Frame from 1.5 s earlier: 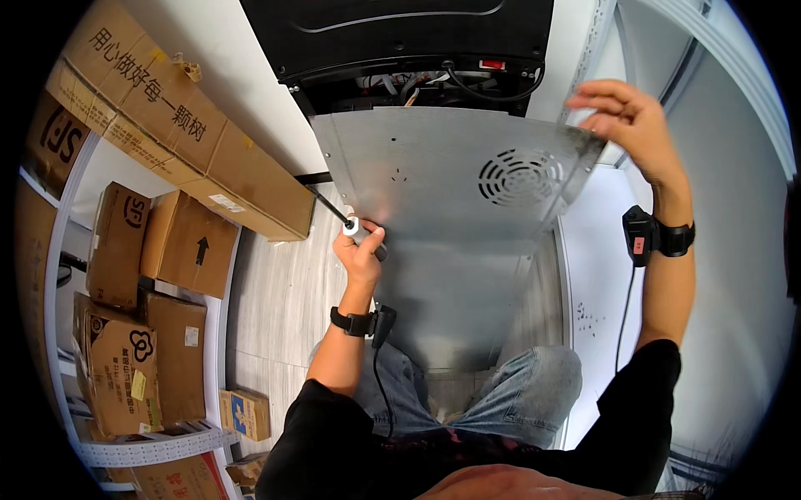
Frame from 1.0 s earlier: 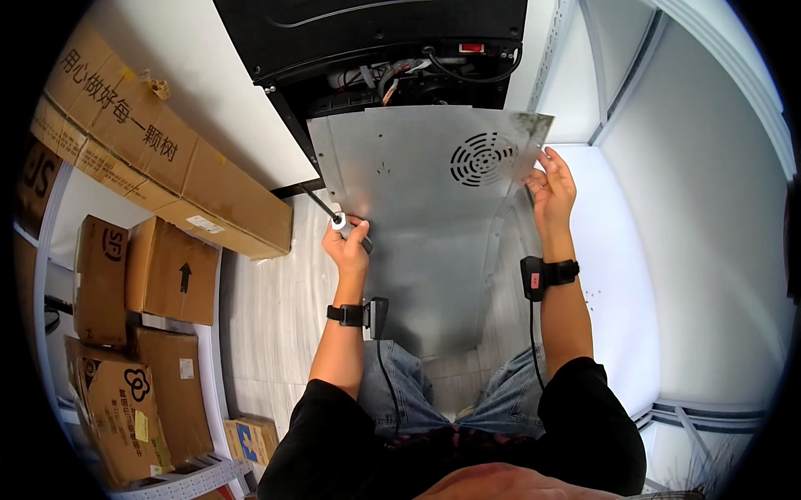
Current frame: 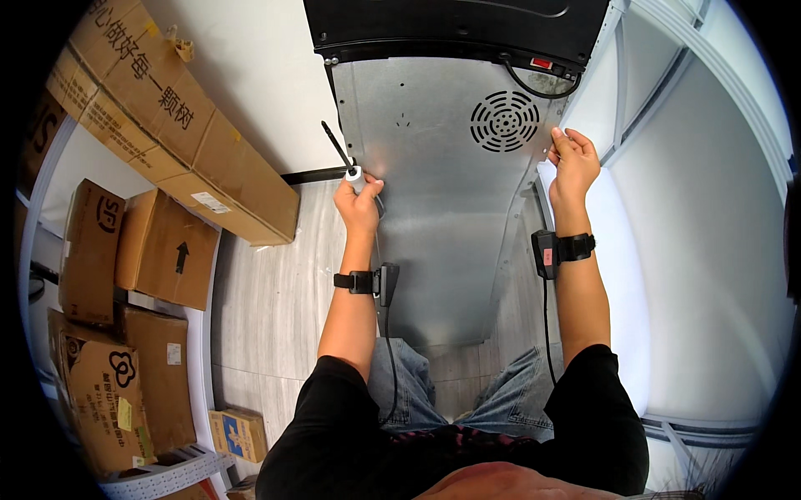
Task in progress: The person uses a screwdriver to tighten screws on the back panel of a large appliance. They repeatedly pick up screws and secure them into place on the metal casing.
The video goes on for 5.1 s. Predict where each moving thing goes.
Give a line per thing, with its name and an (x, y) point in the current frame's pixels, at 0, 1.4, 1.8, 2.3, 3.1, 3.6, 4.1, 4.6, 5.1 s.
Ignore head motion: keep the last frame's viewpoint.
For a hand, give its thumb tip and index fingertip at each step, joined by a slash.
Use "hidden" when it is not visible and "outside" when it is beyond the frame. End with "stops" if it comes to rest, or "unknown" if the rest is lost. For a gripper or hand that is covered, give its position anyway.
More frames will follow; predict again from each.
right hand: (556, 130)/(566, 131) (565, 127)/(563, 121) (561, 120)/(559, 115) (559, 117)/(558, 114) stops

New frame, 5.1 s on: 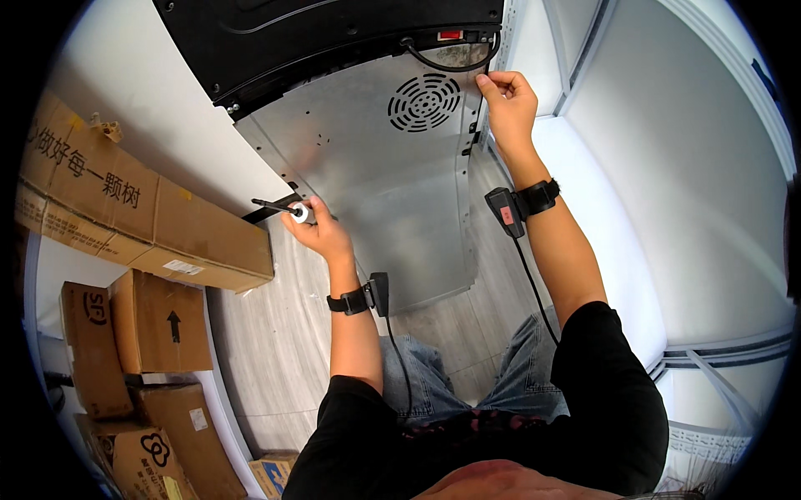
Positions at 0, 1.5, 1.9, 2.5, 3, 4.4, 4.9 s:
silver metal back panel with round vent: (388, 177) (366, 195) (366, 195) (366, 195) (366, 195) (434, 155) (428, 154)
screwdriver with gray and white handle: (300, 214) (547, 197) (591, 205) (589, 205) (567, 189) (402, 109) (395, 109)
left hand: (312, 197)/(308, 203) (548, 194)/(553, 203) (545, 251)/(547, 248) (544, 252)/(545, 250) (530, 232)/(530, 232) (320, 163)/(324, 162) (345, 191)/(347, 190)
right hand: (479, 78)/(485, 79) (547, 217)/(545, 215) (590, 219)/(588, 223) (589, 219)/(588, 222) (562, 205)/(559, 201) (412, 106)/(373, 37) (400, 106)/(350, 44)

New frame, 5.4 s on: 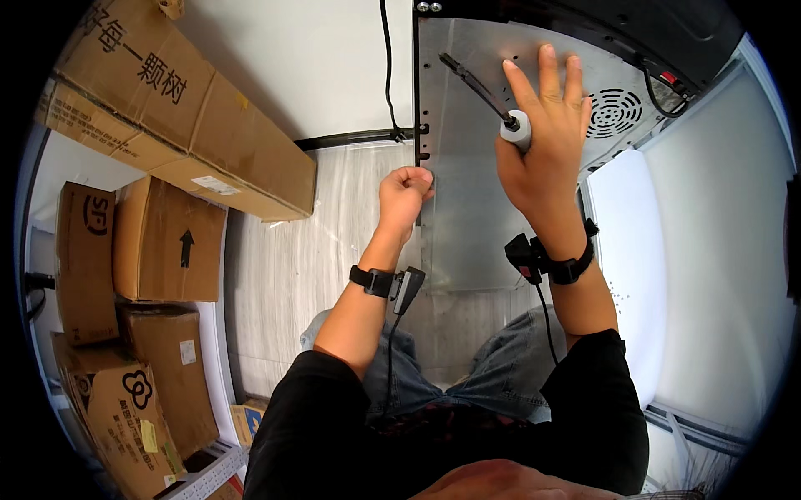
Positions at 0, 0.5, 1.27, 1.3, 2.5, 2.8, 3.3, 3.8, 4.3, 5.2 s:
silver metal back panel with round vent: (486, 162) (486, 158) (486, 163) (486, 162) (485, 160) (483, 159) (486, 160) (503, 153) (511, 145) (511, 145)
screwdriver with gray and white handle: (516, 127) (513, 124) (515, 123) (515, 123) (515, 126) (513, 126) (517, 130) (570, 171) (507, 170) (475, 191)
small metal screw: hidden hidden (417, 77) (415, 73) (414, 58) hidden hidden hidden (427, 68) (423, 58)
left hand: (426, 176)/(429, 177) (425, 170)/(427, 171) (424, 85)/(412, 76) (424, 81)/(413, 73) (431, 61)/(403, 45) (430, 62)/(405, 37) (426, 65)/(409, 48) (420, 77)/(403, 66) (449, 106)/(472, 107) (443, 86)/(474, 96)

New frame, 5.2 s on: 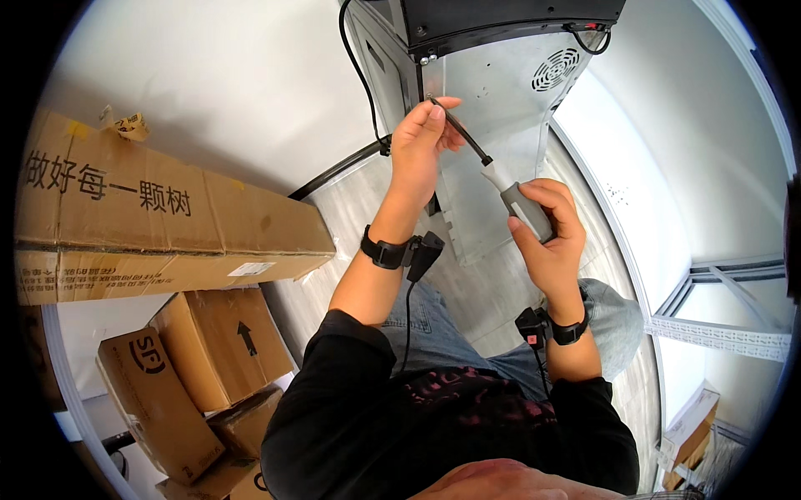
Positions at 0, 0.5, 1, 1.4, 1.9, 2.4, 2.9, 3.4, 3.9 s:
screwdriver with gray and white handle: (497, 174) (493, 171) (495, 165) (490, 165) (492, 164) (495, 165) (490, 166) (494, 172) (525, 178)
left hand: (438, 106)/(459, 103) (444, 108)/(468, 106) (450, 109)/(468, 117) (447, 112)/(464, 114) (444, 108)/(463, 111) (435, 106)/(461, 100) (433, 104)/(456, 98) (435, 105)/(453, 101) (466, 113)/(478, 109)
right hand: (516, 222)/(524, 192) (510, 223)/(531, 195) (517, 234)/(545, 207) (516, 235)/(560, 205) (520, 234)/(561, 199) (525, 225)/(573, 195) (523, 228)/(551, 200) (548, 227)/(550, 207) (558, 228)/(572, 203)

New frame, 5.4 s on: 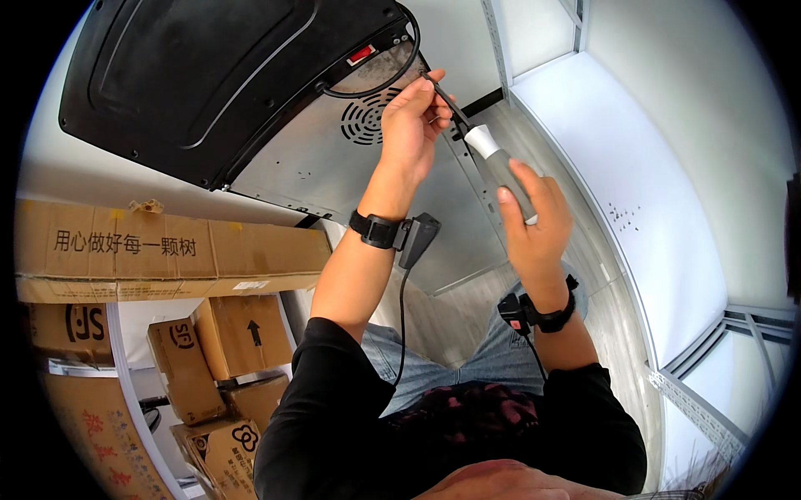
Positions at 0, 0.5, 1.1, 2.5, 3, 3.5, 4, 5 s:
screwdriver with gray and white handle: (481, 141) (475, 131) (473, 141) (470, 130) (470, 127) (491, 143) (495, 213) (631, 171)
left hand: (427, 83)/(443, 74) (422, 82)/(441, 75) (428, 84)/(447, 79) (436, 85)/(448, 87) (433, 83)/(453, 75) (444, 95)/(460, 80) (467, 172)/(471, 180) (583, 203)/(584, 198)
right hand: (500, 192)/(512, 163) (510, 197)/(492, 172) (500, 213)/(482, 190) (481, 204)/(525, 157) (479, 196)/(524, 164) (524, 199)/(551, 179) (514, 244)/(517, 236) (632, 190)/(630, 192)

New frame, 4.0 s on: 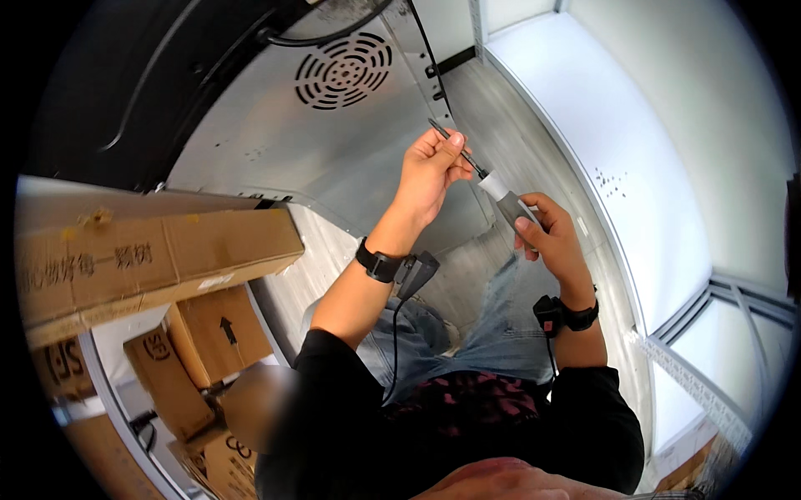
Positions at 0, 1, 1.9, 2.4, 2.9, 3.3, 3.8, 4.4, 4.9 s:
screwdriver with gray and white handle: (493, 185) (633, 141) (638, 144) (590, 134) (544, 150) (540, 154) (545, 123) (504, 133) (487, 129)
small metal screw: hidden hidden (576, 160) (536, 100) (478, 78) (464, 86) (458, 71) (436, 55) (425, 50)
left hand: (459, 137)/(464, 147) (574, 168)/(574, 164) (575, 164)/(572, 162) (532, 99)/(536, 101) (468, 75)/(479, 80) (455, 81)/(466, 87) (449, 67)/(461, 71) (431, 58)/(445, 55) (422, 57)/(437, 51)
right hand: (517, 221)/(517, 210) (635, 160)/(630, 161) (640, 162)/(635, 161) (601, 160)/(599, 151) (563, 184)/(567, 166) (561, 185)/(563, 171) (575, 166)/(580, 134) (528, 193)/(533, 177) (507, 188)/(511, 172)

